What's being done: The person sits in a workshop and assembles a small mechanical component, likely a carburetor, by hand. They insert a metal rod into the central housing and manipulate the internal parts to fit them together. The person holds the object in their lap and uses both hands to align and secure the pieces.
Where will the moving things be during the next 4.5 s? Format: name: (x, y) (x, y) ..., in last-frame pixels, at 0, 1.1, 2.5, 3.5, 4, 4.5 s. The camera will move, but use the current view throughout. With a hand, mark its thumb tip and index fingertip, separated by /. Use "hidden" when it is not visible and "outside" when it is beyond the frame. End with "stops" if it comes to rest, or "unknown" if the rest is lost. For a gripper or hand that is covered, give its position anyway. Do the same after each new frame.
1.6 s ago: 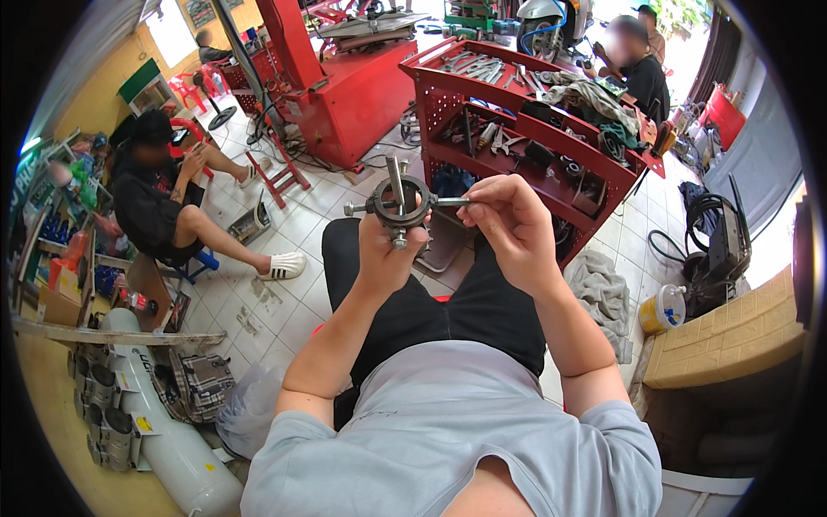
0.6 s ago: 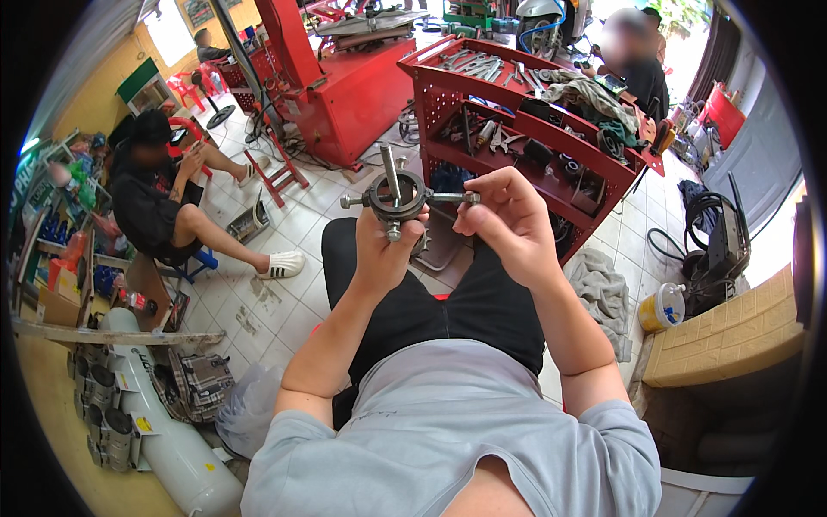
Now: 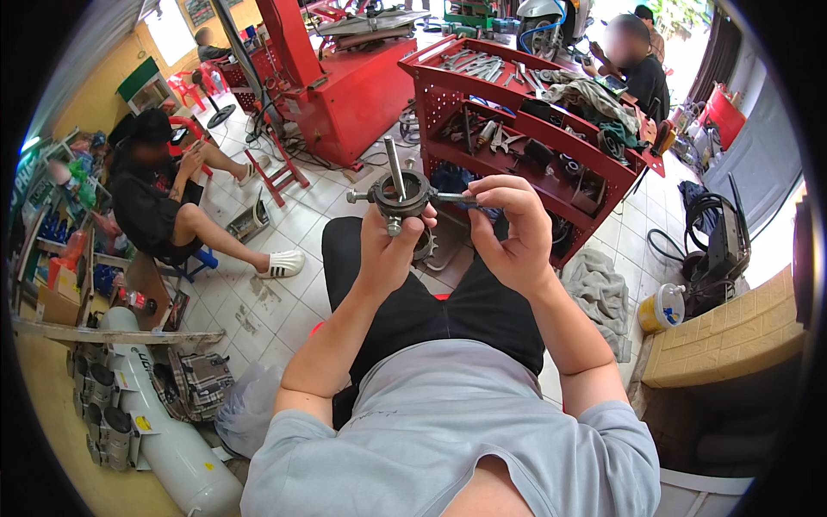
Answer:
cylindrical metal housing with central rod: (401, 195) (400, 193) (403, 191) (406, 197) (433, 224) (435, 245)
long silver bolt: (456, 198) (454, 193) (458, 192) (477, 187) (471, 221) hidden
long silver bolt: (358, 195) (357, 193) (361, 187) (365, 186) (387, 222) (382, 247)
left hand: (415, 214)/(426, 208) (409, 215)/(416, 182) (404, 205)/(423, 194) (408, 204)/(425, 195) (455, 266)/(431, 205) (462, 276)/(427, 209)
right hand: (470, 215)/(482, 193) (471, 208)/(474, 185) (470, 206)/(474, 177) (490, 175)/(479, 162) (474, 210)/(457, 203) (434, 284)/(437, 213)

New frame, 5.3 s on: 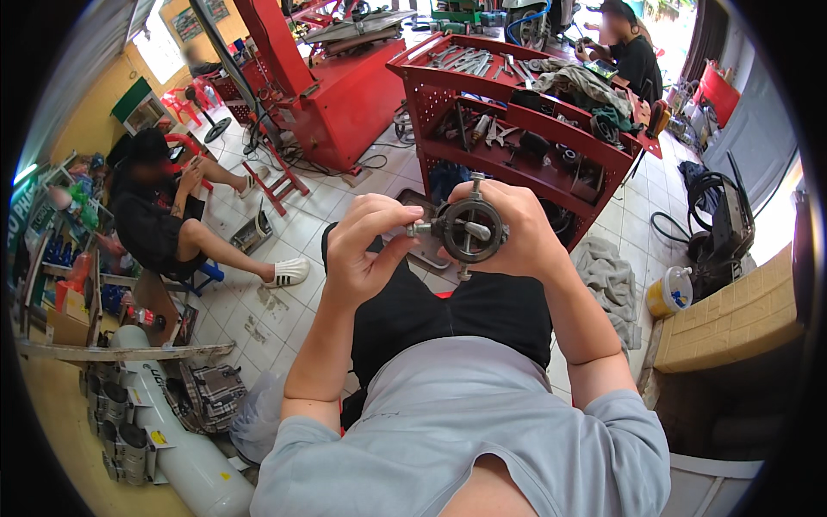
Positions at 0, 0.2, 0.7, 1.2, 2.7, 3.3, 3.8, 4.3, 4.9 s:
left hand: (415, 236)/(409, 212) (416, 236)/(408, 217) (418, 248)/(407, 217) (404, 230)/(401, 215) (406, 226)/(400, 218) (399, 221)/(401, 220) (401, 222)/(401, 223) (398, 220)/(403, 216) (392, 218)/(400, 217)
right hand: (453, 253)/(456, 204) (450, 258)/(453, 209) (459, 251)/(457, 204) (460, 250)/(460, 203) (462, 250)/(470, 210) (463, 250)/(474, 210) stops

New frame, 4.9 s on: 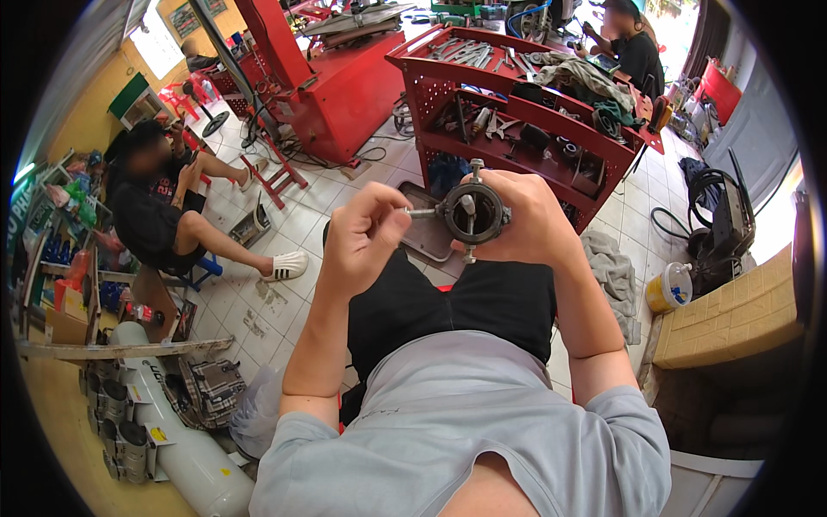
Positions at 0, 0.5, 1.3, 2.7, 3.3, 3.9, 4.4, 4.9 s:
left hand: (393, 210)/(401, 209) (394, 214)/(405, 206) (391, 206)/(402, 207) (403, 207)/(404, 212) (413, 213)/(404, 201) (413, 222)/(398, 195) (412, 219)/(398, 199) (416, 225)/(396, 193)

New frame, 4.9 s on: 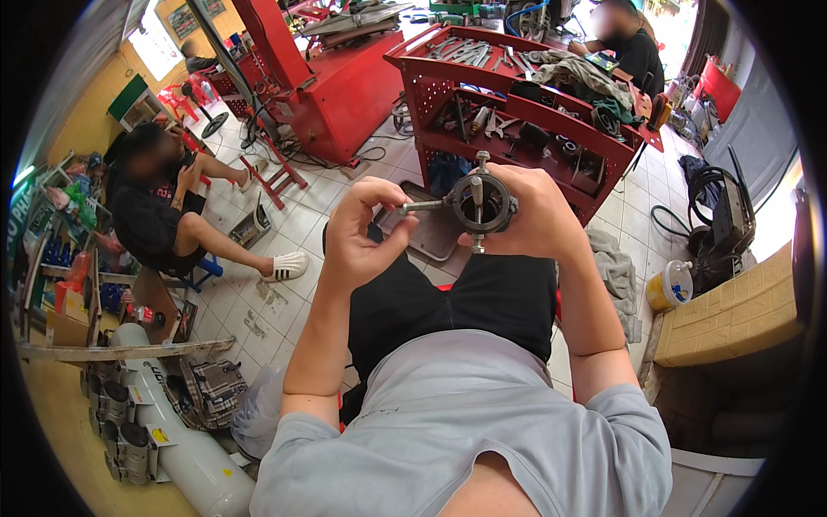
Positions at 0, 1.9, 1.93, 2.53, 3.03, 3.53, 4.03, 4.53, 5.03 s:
cylindrical metal housing with central rod: (481, 204) (483, 199) (482, 201) (470, 211) (481, 196) (479, 206) (437, 235) (442, 226) (463, 209)
long silver bolt: (421, 207) (422, 200) (424, 201) (413, 216) (419, 194) (400, 219) hidden hidden hidden
left hand: (415, 225)/(395, 193) (410, 212)/(402, 186) (409, 212)/(400, 186) (385, 196)/(394, 237) (404, 198)/(402, 181) (376, 192)/(396, 208) (429, 206)/(452, 204) (436, 214)/(457, 207) (437, 191)/(461, 190)
right hand: (475, 238)/(480, 193) (476, 234)/(483, 188) (477, 234)/(482, 188) (469, 243)/(478, 199) (472, 230)/(480, 186) (473, 240)/(479, 191) (449, 279)/(433, 231) (436, 253)/(425, 215) (466, 227)/(440, 202)

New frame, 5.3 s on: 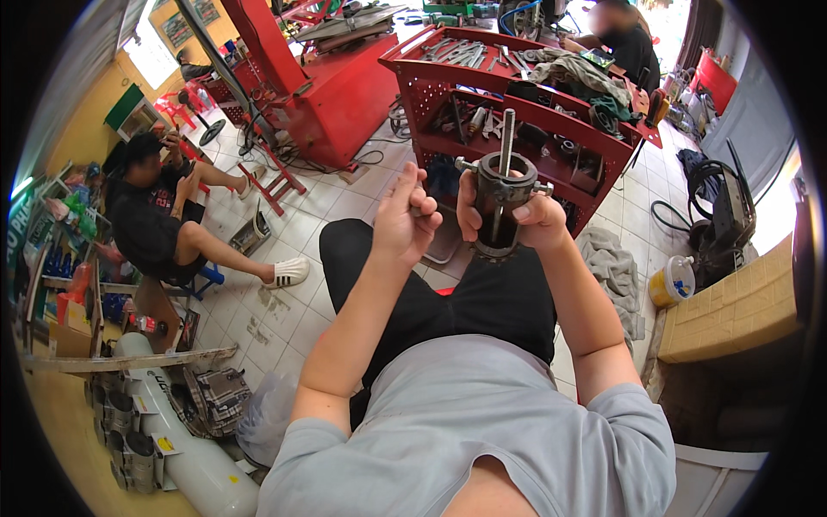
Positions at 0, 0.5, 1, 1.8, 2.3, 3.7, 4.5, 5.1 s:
cylindrical metal housing with central rod: (503, 198) (500, 216) (436, 181) (457, 190) (456, 185) (449, 158) (476, 214) (479, 228)
left hand: (399, 166)/(421, 173) (446, 201)/(453, 190) (408, 182)/(417, 174) (425, 255)/(427, 258) (436, 262)/(434, 262) (406, 161)/(418, 150) (432, 199)/(425, 186) (441, 218)/(431, 197)
right hand: (526, 219)/(463, 187) (522, 238)/(453, 193) (434, 179)/(427, 191) (457, 191)/(447, 193) (453, 190)/(450, 196) (457, 168)/(426, 161) (498, 236)/(436, 216) (500, 248)/(441, 228)

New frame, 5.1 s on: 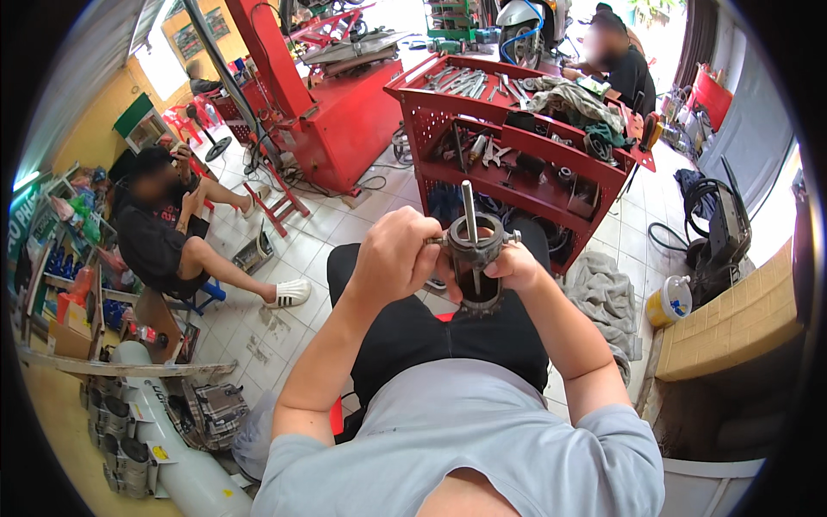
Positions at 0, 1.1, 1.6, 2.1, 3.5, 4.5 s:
cylindrical metal housing with central rod: (476, 256) (463, 244) (448, 247) (437, 257) (431, 263) (446, 265)
left hand: (441, 246)/(432, 227) (479, 249)/(458, 186) (461, 255)/(443, 196) (456, 275)/(433, 217) (454, 285)/(435, 222) (446, 262)/(462, 246)
right hand: (495, 275)/(440, 256) (488, 213)/(496, 237) (483, 223)/(480, 224) (471, 254)/(469, 239) (470, 263)/(470, 246) (467, 261)/(462, 249)

